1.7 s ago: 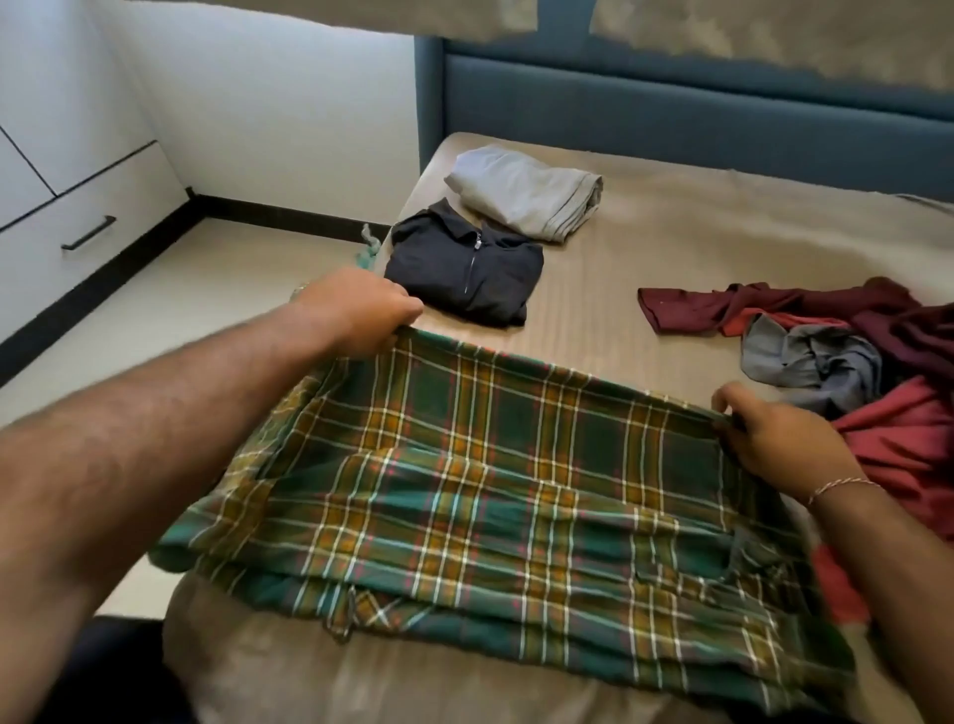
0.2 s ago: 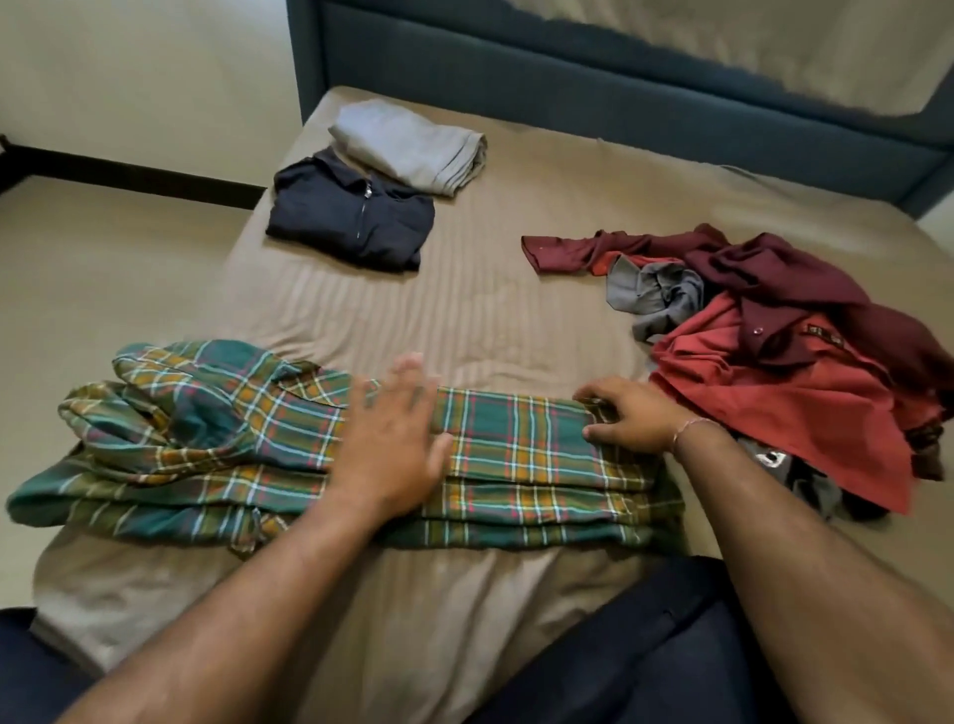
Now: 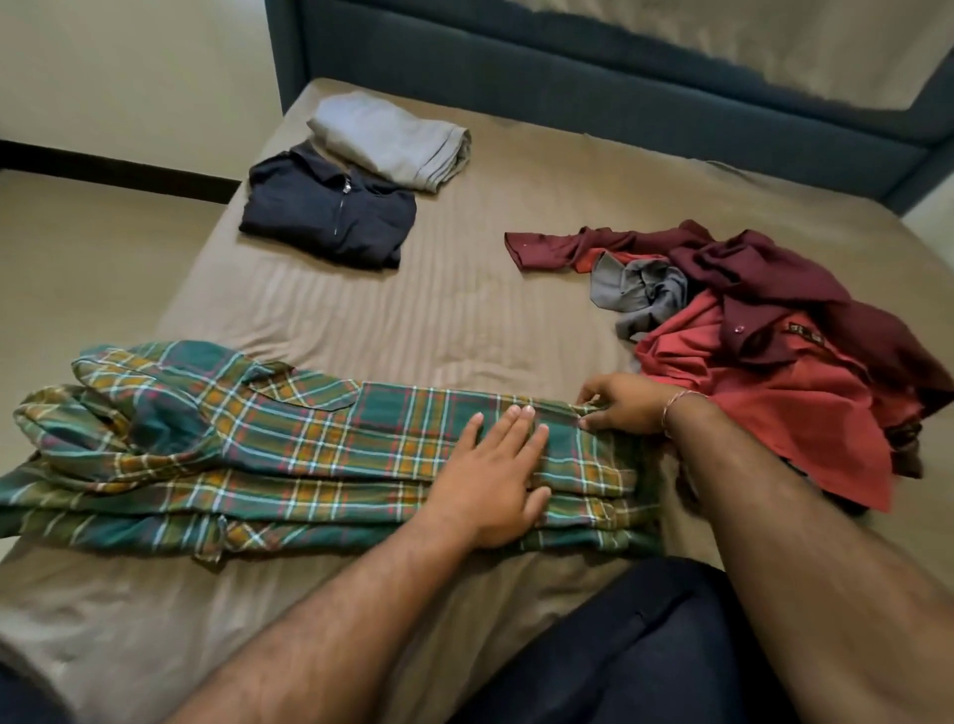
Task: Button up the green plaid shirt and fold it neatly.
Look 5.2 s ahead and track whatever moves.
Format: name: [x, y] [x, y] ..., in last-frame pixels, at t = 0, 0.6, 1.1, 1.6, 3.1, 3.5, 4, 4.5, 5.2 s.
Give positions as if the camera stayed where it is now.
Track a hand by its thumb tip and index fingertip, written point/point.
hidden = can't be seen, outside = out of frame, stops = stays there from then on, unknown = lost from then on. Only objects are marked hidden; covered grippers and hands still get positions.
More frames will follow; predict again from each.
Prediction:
green plaid shirt: [335, 455] [340, 460] [368, 458] [301, 449] [356, 460] [359, 456] [348, 458] [342, 460] [340, 454]
left hand: [548, 485]/[543, 417] [631, 492]/[606, 420] [140, 391]/[160, 352] [53, 381]/[59, 413] [298, 474]/[305, 437] [275, 432]/[271, 430] [220, 479]/[242, 414] [242, 486]/[248, 416] [419, 476]/[408, 416]
right hand: [580, 426]/[586, 415] [633, 412]/[634, 413] [178, 419]/[185, 375] [93, 456]/[98, 458] [534, 329]/[570, 312] [626, 346]/[608, 347] [599, 421]/[604, 401] [646, 396]/[629, 400] [608, 490]/[603, 478]

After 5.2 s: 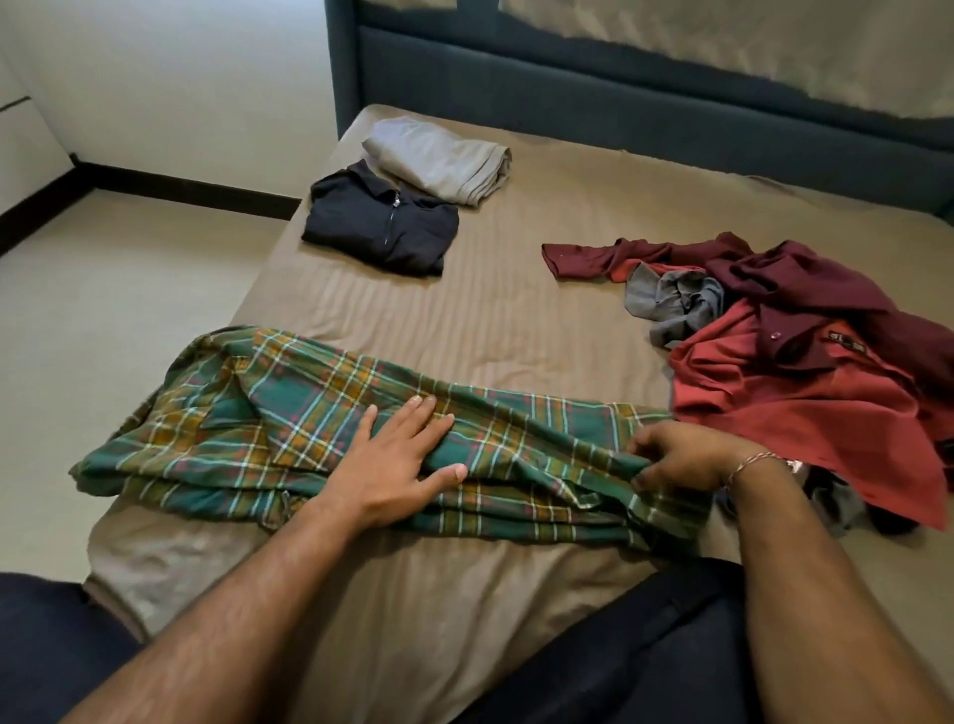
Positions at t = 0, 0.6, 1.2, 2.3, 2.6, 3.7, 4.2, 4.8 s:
green plaid shirt: [388, 440] [391, 439] [392, 439] [336, 424] [325, 430] [441, 435] [371, 435] [445, 440]
left hand: [460, 462]/[449, 410] [580, 447]/[572, 415] [618, 512]/[606, 447] [440, 417]/[493, 398] [447, 420]/[426, 357] [547, 451]/[541, 403] [456, 403]/[456, 387] [605, 473]/[573, 413]
right hand: [640, 489]/[636, 477] [665, 437]/[683, 428] [634, 454]/[649, 474] [478, 419]/[478, 375] [446, 429]/[448, 396] [630, 402]/[644, 395] [460, 426]/[472, 400] [639, 425]/[637, 427]

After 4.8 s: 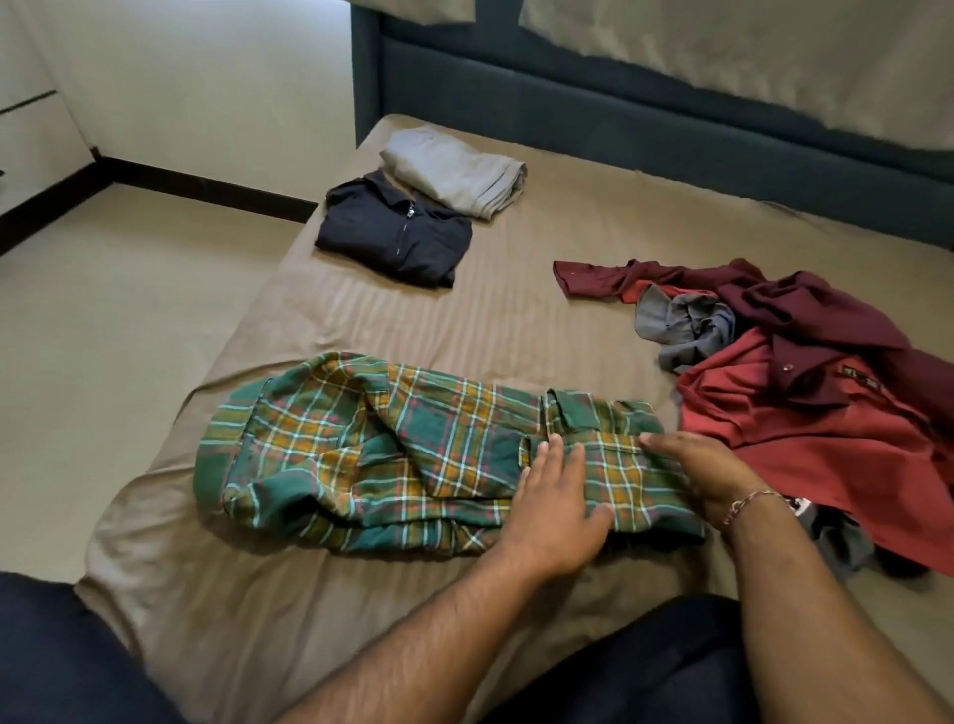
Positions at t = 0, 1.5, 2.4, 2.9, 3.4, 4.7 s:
green plaid shirt: [447, 455] [390, 462] [314, 452] [316, 350] [307, 445] [547, 195]
left hand: [608, 499]/[578, 435] [354, 399]/[333, 359] [228, 446]/[231, 420] [245, 382]/[308, 401] [270, 396]/[280, 405] [504, 177]/[506, 165]
right hand: [645, 451]/[642, 453] [503, 444]/[512, 441] [350, 390]/[364, 371] [347, 386]/[346, 318] [366, 470]/[365, 434] [587, 198]/[596, 200]

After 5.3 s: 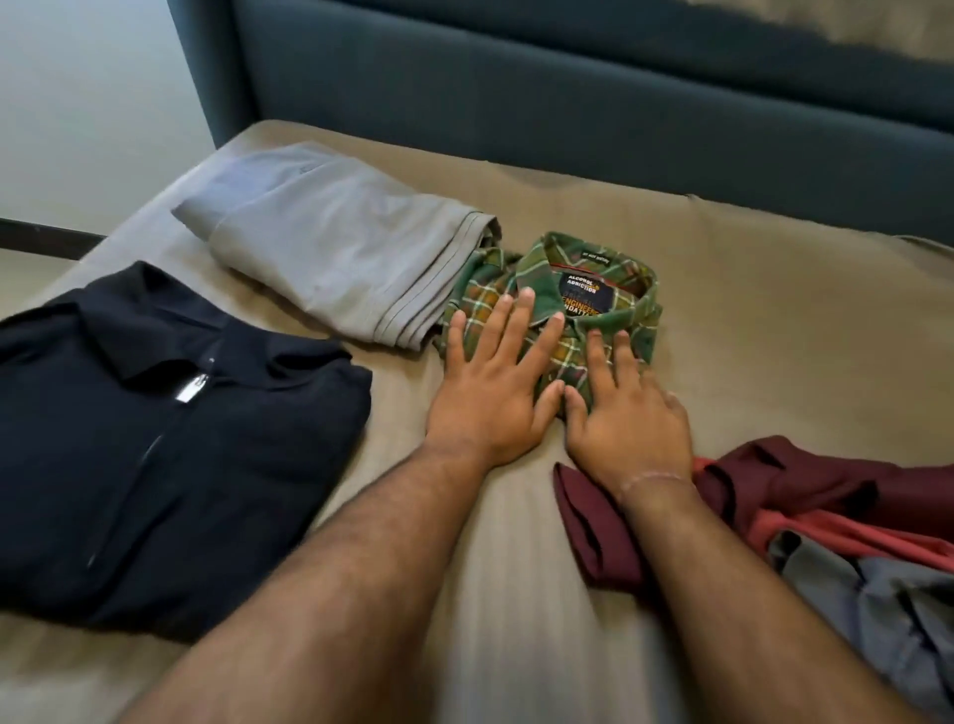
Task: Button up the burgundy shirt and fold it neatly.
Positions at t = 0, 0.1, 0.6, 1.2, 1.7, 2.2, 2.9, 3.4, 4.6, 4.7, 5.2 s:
burgundy shirt: [827, 490] [827, 490] [827, 490] outside hidden outside outside outside hidden hidden hidden
left hand: [557, 382]/[552, 313] [552, 382]/[541, 303] outside unknown
right hand: [569, 388]/[600, 337] [569, 372]/[605, 323] outside unknown

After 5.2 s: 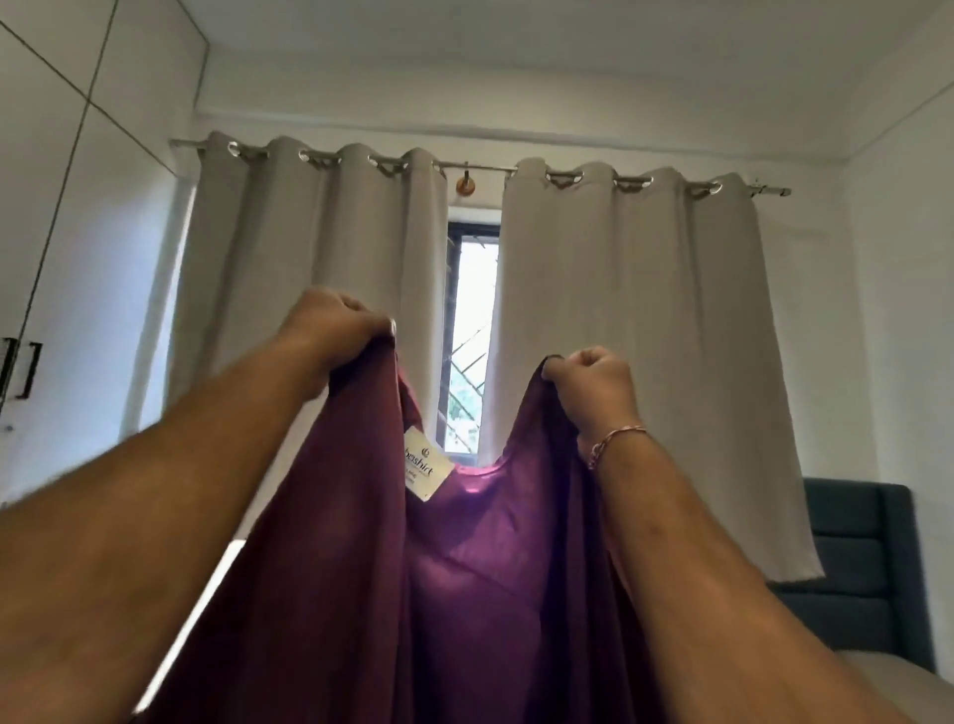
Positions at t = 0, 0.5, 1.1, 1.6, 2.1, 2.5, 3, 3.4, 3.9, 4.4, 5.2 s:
burgundy shirt: [440, 582] outside outside outside outside outside outside outside outside outside outside
left hand: [392, 332]/[385, 336] outside outside outside outside outside outside outside outside outside outside
right hand: [545, 366]/[558, 372] outside outside outside outside outside outside outside outside outside outside

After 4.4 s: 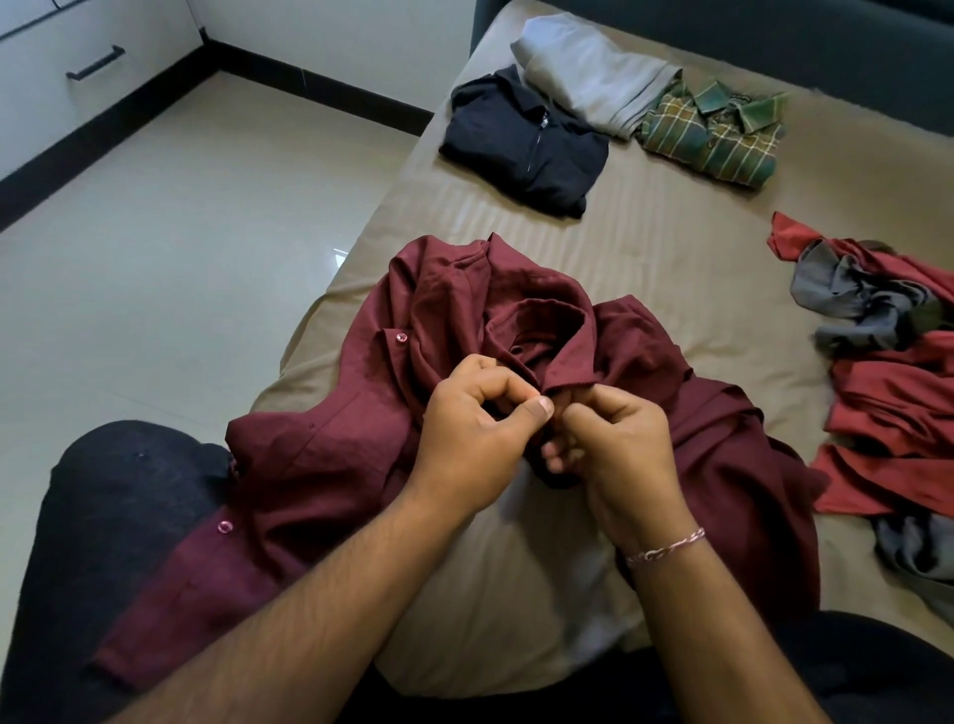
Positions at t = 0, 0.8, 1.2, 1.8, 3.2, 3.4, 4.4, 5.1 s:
burgundy shirt: [495, 381] [519, 387] [589, 348] [526, 381] [505, 378] [504, 380] [502, 388] [496, 385]
left hand: [545, 402]/[540, 414] [477, 310]/[486, 293] [576, 61]/[596, 29] [540, 388]/[542, 366] [548, 397]/[547, 394] [547, 399]/[546, 398] [539, 405]/[543, 411] [553, 448]/[585, 388]
right hand: [558, 415]/[547, 415] [592, 392]/[590, 406] [716, 173]/[710, 195] [582, 410]/[575, 392] [590, 408]/[575, 391] [571, 416]/[569, 396] [554, 415]/[556, 405] [589, 403]/[594, 369]

